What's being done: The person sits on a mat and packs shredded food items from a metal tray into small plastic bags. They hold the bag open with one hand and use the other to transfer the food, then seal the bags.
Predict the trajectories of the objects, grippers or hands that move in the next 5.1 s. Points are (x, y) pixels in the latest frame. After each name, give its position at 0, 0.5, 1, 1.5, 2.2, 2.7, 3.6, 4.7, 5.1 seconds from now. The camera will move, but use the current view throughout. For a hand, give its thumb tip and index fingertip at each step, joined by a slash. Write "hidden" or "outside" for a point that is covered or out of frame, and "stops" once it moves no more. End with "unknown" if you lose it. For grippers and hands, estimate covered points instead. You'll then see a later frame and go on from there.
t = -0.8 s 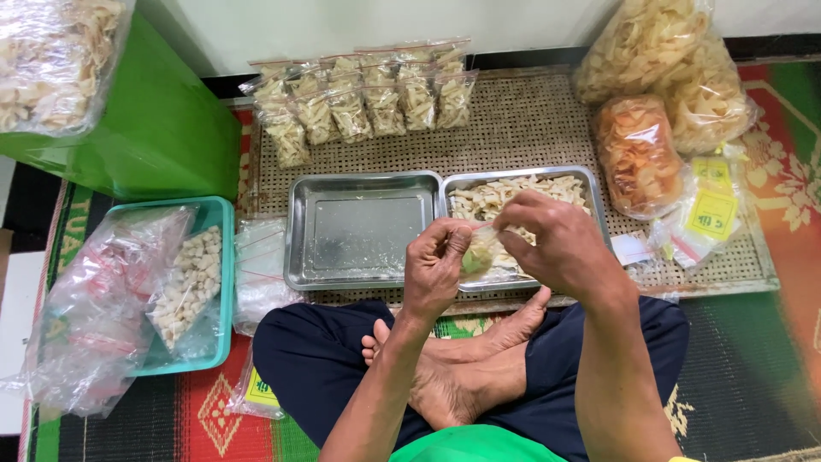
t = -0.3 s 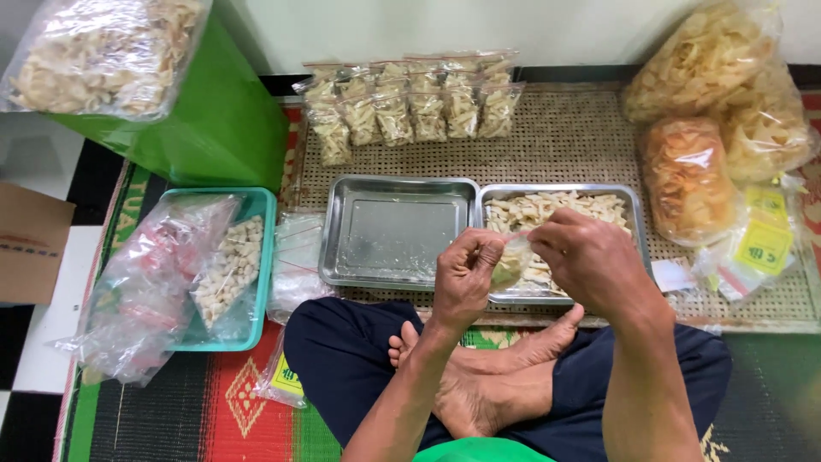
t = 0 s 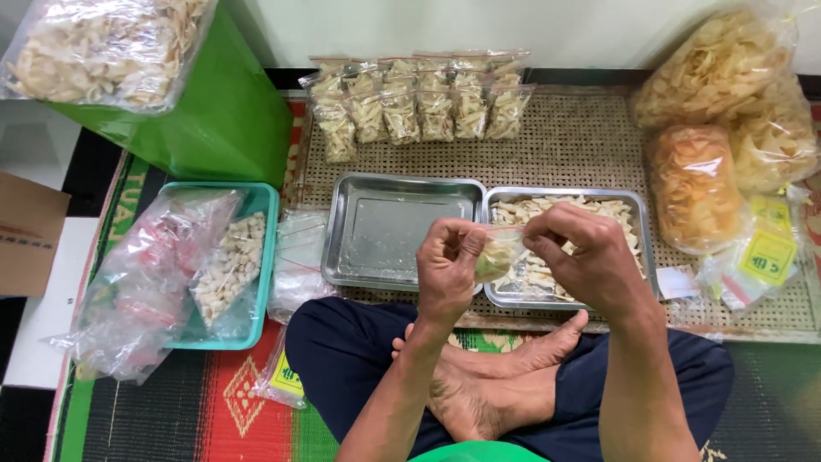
small clear zip bag of snack strips: (496, 253) (479, 249) (490, 251) (499, 255) (501, 267) (503, 272) (497, 269) (505, 251) (476, 257)
left hand: (481, 231)/(480, 233) (476, 226)/(474, 229) (484, 225)/(480, 223) (482, 224)/(477, 224) (497, 235)/(492, 235) (503, 240)/(502, 239) (502, 237)/(499, 234) (523, 267)/(504, 229) (486, 250)/(472, 235)
right hand: (526, 235)/(518, 237) (500, 240)/(487, 240) (503, 237)/(498, 233) (522, 244)/(523, 231) (496, 251)/(500, 245) (530, 247)/(498, 256) (505, 249)/(513, 260) (531, 222)/(533, 226) (505, 288)/(507, 254)

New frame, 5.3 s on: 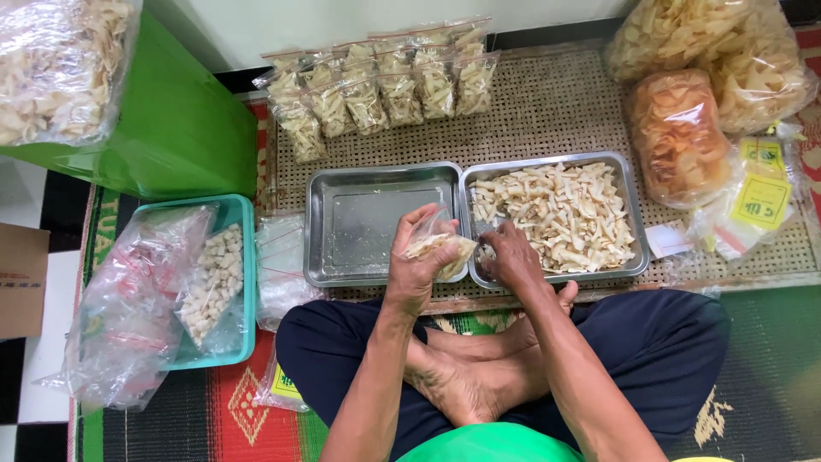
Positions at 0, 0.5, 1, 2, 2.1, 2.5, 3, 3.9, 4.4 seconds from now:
small clear zip bag of snack strips: (439, 248) (452, 250) (463, 245) (498, 243) (500, 242) (500, 240) (505, 240) (514, 253) (506, 253)
left hand: (463, 249)/(432, 207) (492, 275)/(465, 226) (497, 256)/(469, 228) (524, 251)/(506, 229) (524, 251)/(507, 227) (526, 244)/(507, 223) (538, 253)/(512, 222) (537, 271)/(521, 214) (495, 242)/(500, 221)
right hand: (486, 265)/(482, 241) (484, 261)/(486, 263) (522, 227)/(530, 216) (506, 228)/(503, 230) (512, 226)/(502, 229) (506, 232)/(505, 222) (518, 215)/(499, 215) (536, 226)/(529, 224) (540, 221)/(543, 231)

